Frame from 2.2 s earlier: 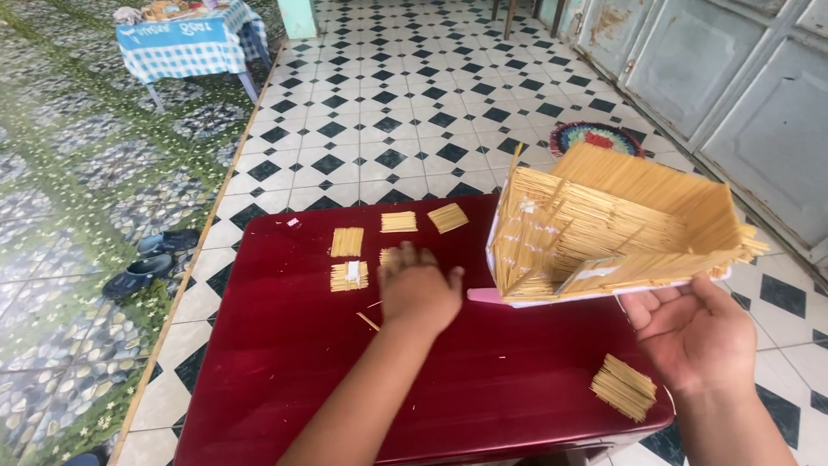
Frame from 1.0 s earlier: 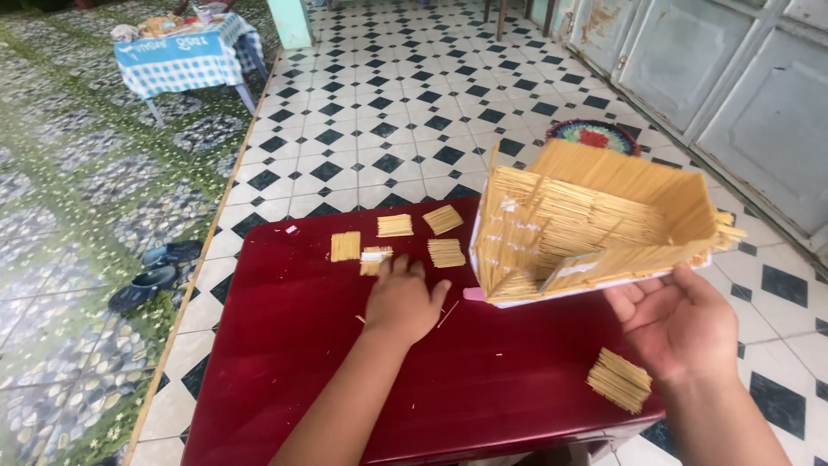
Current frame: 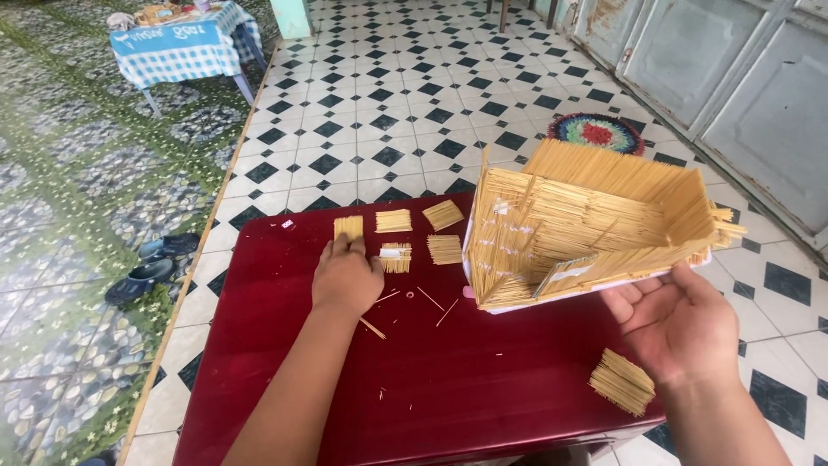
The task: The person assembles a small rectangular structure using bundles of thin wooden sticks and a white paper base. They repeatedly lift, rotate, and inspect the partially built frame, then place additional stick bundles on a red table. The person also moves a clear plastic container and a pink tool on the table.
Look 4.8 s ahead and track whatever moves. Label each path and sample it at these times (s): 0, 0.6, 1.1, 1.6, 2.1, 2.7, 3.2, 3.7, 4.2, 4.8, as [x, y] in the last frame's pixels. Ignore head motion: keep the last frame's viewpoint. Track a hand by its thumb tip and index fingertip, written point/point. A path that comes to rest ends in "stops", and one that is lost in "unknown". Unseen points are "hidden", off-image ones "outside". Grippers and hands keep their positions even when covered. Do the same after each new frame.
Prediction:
wooden stick structure on white paper base: [590, 230] [586, 231] [592, 227] [650, 198] [640, 205] [630, 207] [627, 207] [619, 211] stops
thin wooden toothpick: [446, 312] [446, 312] [446, 312] [446, 312] [446, 312] [440, 326] [424, 287] hidden hidden hidden
left hand: [376, 256]/[357, 237] [367, 312]/[369, 311] [375, 307]/[383, 293] [474, 255]/[479, 254] [447, 301]/[439, 305] [449, 314]/[444, 319] [433, 284]/[428, 286] [311, 300]/[299, 323] [463, 265]/[462, 268] [412, 306]/[415, 313]
right hand: [672, 264]/[640, 236] [671, 266]/[635, 238] [675, 266]/[641, 238] [735, 260]/[713, 222] [723, 261]/[696, 226] [714, 260]/[687, 227] [711, 262]/[685, 232] [704, 261]/[672, 232] stops

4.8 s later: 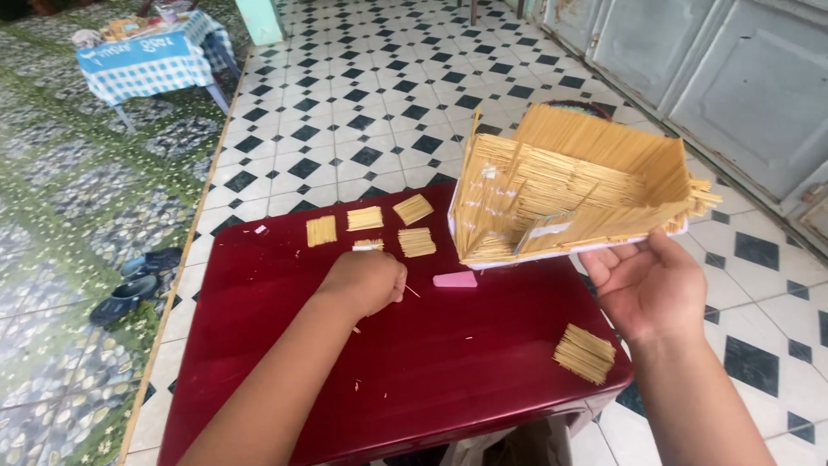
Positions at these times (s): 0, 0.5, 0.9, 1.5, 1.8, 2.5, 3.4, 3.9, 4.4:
wooden stick structure on white paper base: [572, 190] [572, 190] [573, 188] [568, 189] [567, 192] [562, 198] [555, 198] [389, 309] [376, 309]
left hand: [385, 297]/[388, 304] [405, 300]/[391, 298] [466, 249]/[456, 260] [492, 250]/[482, 253] [409, 268]/[402, 274] [323, 324]/[322, 334] [466, 246]/[454, 248] [275, 352]/[322, 324] [265, 335]/[311, 325]
right hand: [650, 229]/[625, 206] [653, 229]/[626, 204] [656, 228]/[630, 201] [662, 228]/[624, 214] [648, 228]/[617, 207] [644, 233]/[610, 210] [647, 227]/[608, 214] [481, 300]/[452, 284] [479, 303]/[453, 291]

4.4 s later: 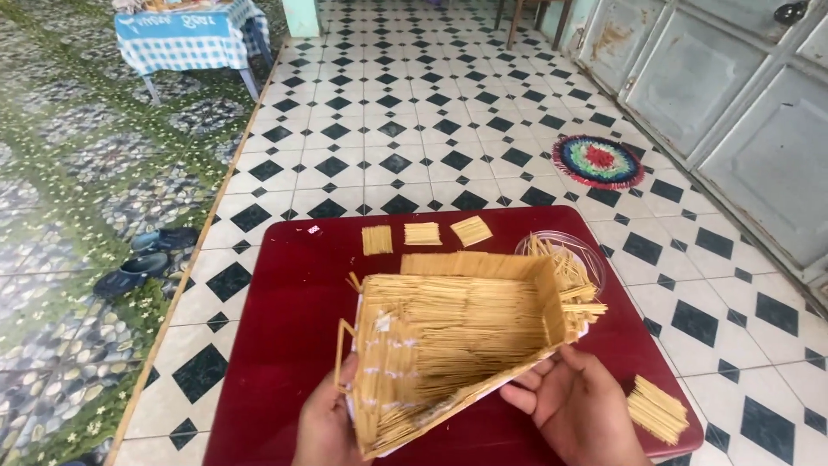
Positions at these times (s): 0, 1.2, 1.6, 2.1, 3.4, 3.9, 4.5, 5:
wooden stick structure on white paper base: [455, 339] [463, 347] [468, 349] [465, 346] [468, 355] [481, 370] [476, 370] [523, 315]
left hand: [351, 354]/[390, 347] [363, 365]/[388, 344] [362, 368]/[381, 341] [353, 368]/[382, 340] [362, 383]/[392, 351] [399, 385]/[399, 357] [397, 382]/[395, 373] [290, 313]/[286, 313]
right hand: [558, 346]/[527, 328] [561, 362]/[531, 336] [566, 365]/[526, 327] [567, 362]/[525, 335] [570, 359]/[534, 318] [576, 352]/[537, 334] [571, 350]/[538, 333] [637, 325]/[599, 303]

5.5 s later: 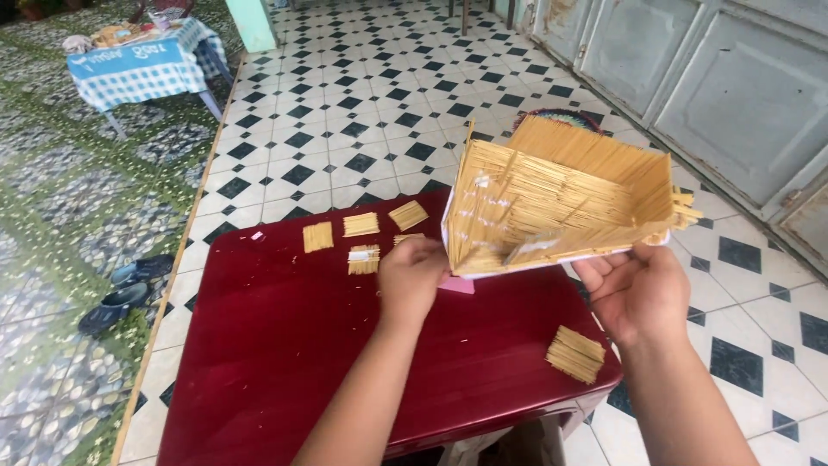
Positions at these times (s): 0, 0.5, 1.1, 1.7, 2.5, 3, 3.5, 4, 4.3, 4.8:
wooden stick structure on white paper base: [559, 207] [550, 204] [379, 305] [373, 310] stops
left hand: [447, 257]/[445, 248] [437, 244]/[447, 250] [254, 348]/[303, 321] [267, 362]/[308, 330] [263, 368]/[303, 331] [266, 368]/[299, 340] [265, 367]/[298, 341] [254, 369]/[287, 346] [251, 371]/[286, 336] [255, 369]/[287, 332]
right hand: [633, 246]/[608, 222] [631, 241]/[602, 226] [469, 306]/[440, 289] [462, 313]/[442, 278] [468, 319]/[445, 304] [468, 316]/[442, 314] [467, 311]/[445, 319] [467, 314]/[441, 321] [468, 309]/[440, 313] [474, 310]/[454, 309]

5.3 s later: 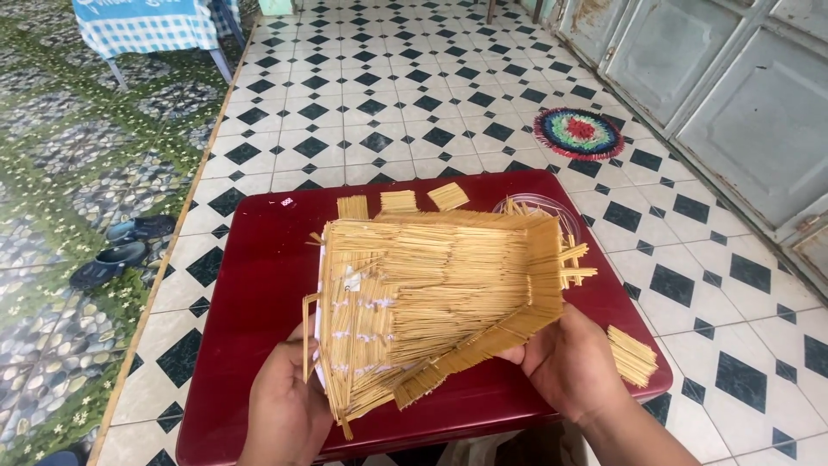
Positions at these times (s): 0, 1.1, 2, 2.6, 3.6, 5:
right hand: [539, 297]/[503, 280] [532, 300]/[509, 305] [541, 303]/[507, 277] [537, 305]/[501, 282] [540, 304]/[504, 278] [545, 303]/[515, 290]

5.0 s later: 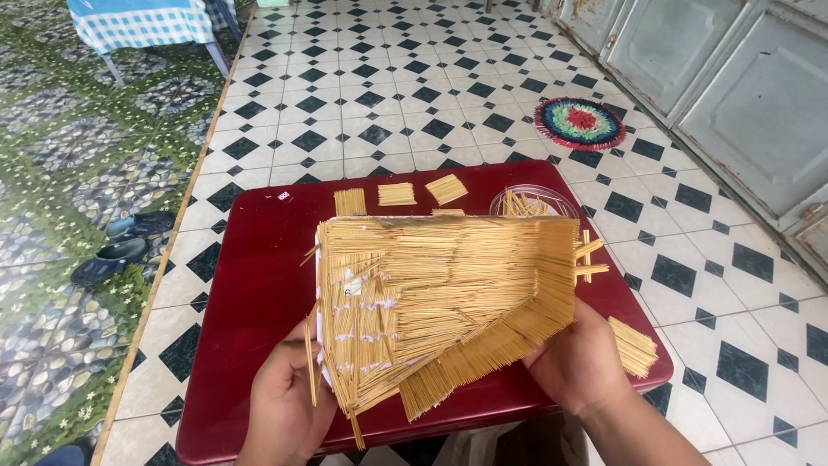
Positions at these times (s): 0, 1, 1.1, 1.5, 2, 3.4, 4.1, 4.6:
left hand: [314, 345]/[344, 301] [319, 350]/[361, 310] stops

